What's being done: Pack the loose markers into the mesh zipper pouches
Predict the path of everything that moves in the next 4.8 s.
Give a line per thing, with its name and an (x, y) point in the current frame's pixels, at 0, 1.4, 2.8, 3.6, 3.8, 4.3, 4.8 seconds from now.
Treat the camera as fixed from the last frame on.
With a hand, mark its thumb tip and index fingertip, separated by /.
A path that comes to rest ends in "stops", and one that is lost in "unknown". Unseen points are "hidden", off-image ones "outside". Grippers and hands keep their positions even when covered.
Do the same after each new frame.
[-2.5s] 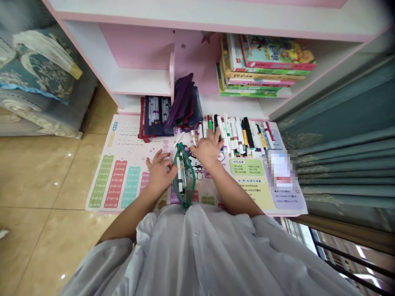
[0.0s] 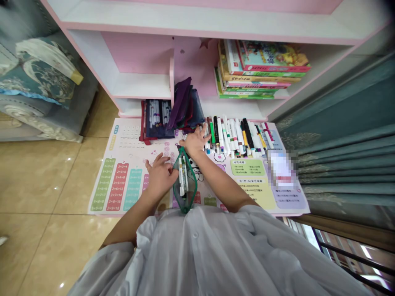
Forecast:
white marker: (181, 141) (183, 167) hidden hidden hidden hidden hidden
white marker: hidden (197, 143) (199, 146) (185, 166) (186, 166) hidden hidden
right hand: (182, 140)/(188, 136) (185, 177)/(186, 176) (199, 157)/(201, 160) (186, 178)/(187, 178) (188, 173)/(189, 174) (198, 151)/(202, 150) (197, 151)/(200, 150)

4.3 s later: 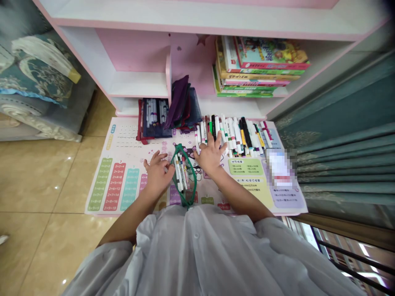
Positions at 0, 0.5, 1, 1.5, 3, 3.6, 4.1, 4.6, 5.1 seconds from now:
green mesh zipper pouch: (185, 176) (185, 176) (185, 176) (183, 176) (184, 171) (175, 161) (177, 161) stops
white marker with pink band: (197, 142) (195, 145) (197, 153) (184, 172) hidden hidden hidden hidden hidden
left hand: (171, 165)/(170, 172) (171, 166)/(170, 172) (171, 165)/(170, 172) (171, 165)/(171, 169) (184, 160)/(188, 163) (209, 162)/(204, 163) (213, 162)/(209, 164) (206, 163)/(205, 165) (203, 163)/(202, 167)
right hand: (196, 150)/(200, 149) (195, 151)/(197, 149) (201, 166)/(204, 171) (188, 181)/(189, 181) (205, 174)/(206, 176) (209, 163)/(212, 168) (212, 164)/(211, 168) (209, 164)/(211, 168) (209, 164)/(211, 167)

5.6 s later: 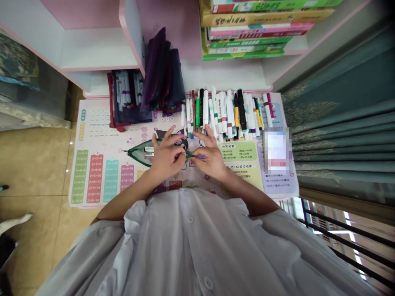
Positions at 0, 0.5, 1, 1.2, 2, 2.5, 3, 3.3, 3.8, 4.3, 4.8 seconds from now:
green mesh zipper pouch: (154, 153) (153, 152) (155, 152) (155, 152) (162, 152) stops
left hand: (183, 153)/(184, 159) (182, 154)/(182, 160) (180, 154)/(180, 158) (179, 154)/(179, 158) (176, 153)/(176, 157) (174, 153)/(174, 157) (173, 152)/(173, 157) (171, 152)/(172, 157) (170, 151)/(170, 156) stops

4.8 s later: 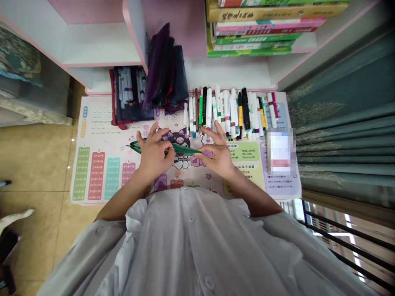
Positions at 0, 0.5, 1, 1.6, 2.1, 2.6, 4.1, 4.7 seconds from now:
left hand: (170, 150)/(170, 155) (168, 149)/(169, 154) (167, 148)/(167, 153) (164, 147)/(165, 152) (163, 146)/(164, 151) (160, 144)/(160, 150) (150, 141)/(151, 146) (149, 145)/(150, 150)

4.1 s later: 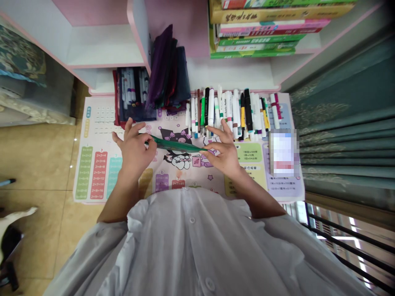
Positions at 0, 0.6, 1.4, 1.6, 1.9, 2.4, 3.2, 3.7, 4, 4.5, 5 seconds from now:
green mesh zipper pouch: (172, 145) (173, 147) (173, 147) (173, 147) (173, 147) (172, 147) (171, 147) (170, 147) (169, 148) (173, 152) (151, 145)
left hand: (152, 141)/(153, 146) (151, 145)/(152, 150) (145, 144)/(146, 148) (143, 145)/(145, 148) (142, 144)/(144, 148) (141, 144)/(142, 148) (135, 143)/(136, 146) (132, 142)/(134, 145) (134, 140)/(133, 142) (157, 151)/(158, 142) (132, 148)/(138, 151)
right hand: (201, 150)/(205, 152) (203, 148)/(207, 151) (205, 148)/(209, 150) (204, 148)/(208, 150) (204, 148)/(208, 151) (204, 148)/(208, 151) (204, 149)/(207, 151) (203, 149)/(207, 152) (201, 149)/(205, 152) (199, 149)/(200, 153) (187, 145)/(187, 138)

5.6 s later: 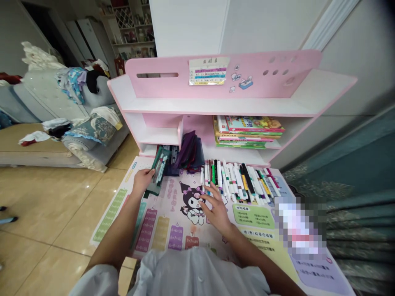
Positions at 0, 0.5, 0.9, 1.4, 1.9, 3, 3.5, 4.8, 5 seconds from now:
green mesh zipper pouch: (159, 170) (171, 159) (171, 160) (168, 158) stops
purple mesh zipper pouch: (185, 149) (185, 149) (185, 149) (189, 147) (189, 148) (195, 142) (198, 196) (186, 197) (185, 196)
left hand: (154, 170)/(152, 178) (167, 156)/(166, 160) (167, 155)/(163, 154) (188, 154)/(179, 156) (191, 157)/(178, 156) (188, 159)/(183, 150) (179, 197)/(183, 186) (208, 203)/(207, 205) (209, 204)/(208, 203)
right hand: (201, 201)/(198, 198) (201, 201)/(198, 199) (200, 201)/(198, 201) (202, 200)/(199, 199) (202, 200)/(200, 199) (202, 199)/(200, 195) (214, 193)/(216, 188) (211, 205)/(211, 206) (212, 206)/(211, 206)

